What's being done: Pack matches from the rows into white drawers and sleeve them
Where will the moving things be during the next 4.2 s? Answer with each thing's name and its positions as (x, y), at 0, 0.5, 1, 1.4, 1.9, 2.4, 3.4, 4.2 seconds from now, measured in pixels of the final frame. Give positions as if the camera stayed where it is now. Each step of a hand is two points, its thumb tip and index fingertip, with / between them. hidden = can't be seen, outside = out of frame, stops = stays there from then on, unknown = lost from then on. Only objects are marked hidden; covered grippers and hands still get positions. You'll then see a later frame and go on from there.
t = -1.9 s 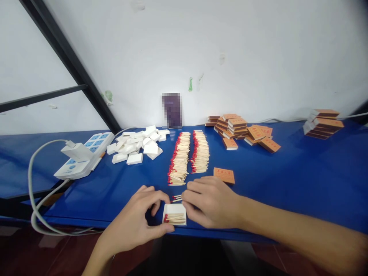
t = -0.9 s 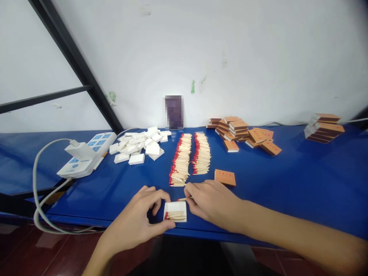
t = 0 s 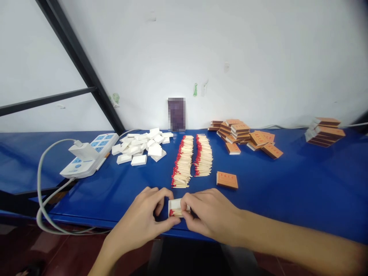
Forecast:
left hand: (178, 216)/(171, 207) (172, 221)/(169, 210) (173, 217)/(168, 208) (176, 211)/(171, 204) (176, 212)/(170, 202) (176, 211)/(171, 202) (176, 213)/(176, 189) (175, 214)/(179, 188)
right hand: (185, 210)/(187, 211) (193, 197)/(190, 195) (188, 197)/(188, 199) (187, 210)/(182, 207) (187, 212)/(183, 212) (187, 214)/(180, 212) (187, 199)/(184, 192) (188, 200)/(185, 194)

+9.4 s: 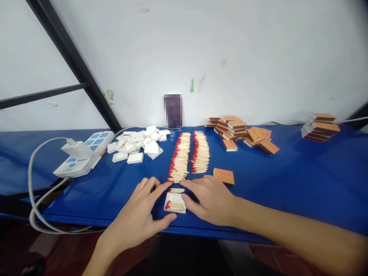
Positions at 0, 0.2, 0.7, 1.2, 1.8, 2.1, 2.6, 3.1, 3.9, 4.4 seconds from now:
right hand: (183, 195)/(180, 188) (183, 195)/(180, 187) (183, 196)/(180, 188) (183, 196)/(180, 188) (184, 195)/(182, 194) (185, 195)/(181, 192) (184, 196)/(180, 192) (184, 196)/(181, 196) (184, 196)/(180, 191) (184, 195)/(178, 187)

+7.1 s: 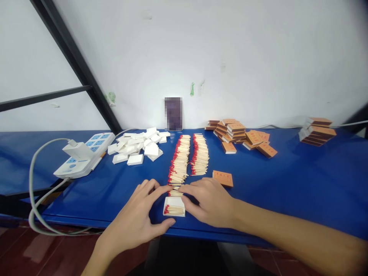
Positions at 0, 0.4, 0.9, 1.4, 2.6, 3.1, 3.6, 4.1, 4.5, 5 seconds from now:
white matchbox drawer: (174, 206) (174, 206) (174, 210) (173, 218) (173, 213) (173, 212) (174, 212) (174, 212) stops
bunch of red-tipped matches: (175, 192) (175, 193) (175, 194) (175, 194) (176, 196) (177, 196) (177, 196) (177, 194) (176, 197) (174, 208)
left hand: (171, 218)/(173, 190) (171, 218)/(173, 192) (169, 220)/(171, 203) (165, 230)/(168, 211) (167, 223)/(167, 209) (169, 222)/(166, 209) (169, 222)/(168, 209) (169, 221)/(168, 208) (171, 220)/(167, 207) (172, 219)/(169, 206)
right hand: (183, 197)/(179, 196) (183, 197)/(179, 192) (184, 196)/(181, 195) (184, 197)/(179, 192) (183, 197)/(182, 196) (185, 197)/(183, 196) (185, 197)/(184, 195) (184, 195)/(184, 193) (183, 199)/(182, 198) (182, 208)/(182, 208)

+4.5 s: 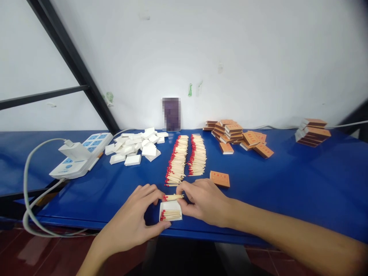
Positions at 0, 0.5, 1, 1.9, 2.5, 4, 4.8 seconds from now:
bunch of red-tipped matches: (173, 197) (171, 208) (171, 208) (174, 215) (175, 214) (173, 215) (172, 216)
left hand: (167, 221)/(164, 208) (169, 220)/(166, 207) (169, 218)/(167, 205) (168, 224)/(172, 201) (169, 225)/(171, 202) (164, 223)/(174, 212) (164, 223)/(168, 217)
right hand: (180, 200)/(179, 198) (178, 208)/(179, 208) (178, 207)/(174, 202) (179, 200)/(171, 204) (182, 201)/(175, 204) (183, 196)/(179, 202) (185, 198)/(182, 202)

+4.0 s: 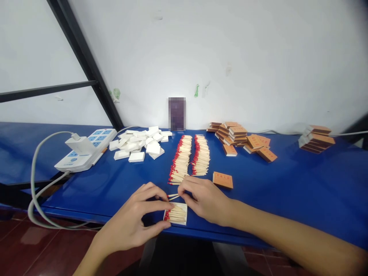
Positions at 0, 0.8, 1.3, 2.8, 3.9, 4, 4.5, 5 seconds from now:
left hand: (168, 220)/(177, 210) (167, 220)/(172, 214) (166, 223)/(173, 202) (169, 221)/(170, 207) (173, 219)/(171, 204) (173, 218)/(172, 204) (164, 194)/(172, 186) (163, 192)/(172, 182)
right hand: (186, 195)/(183, 200) (188, 196)/(186, 201) (186, 196)/(184, 200) (183, 207)/(180, 205) (183, 201)/(183, 204) (183, 203)/(182, 205) (188, 192)/(182, 193) (189, 191)/(180, 189)

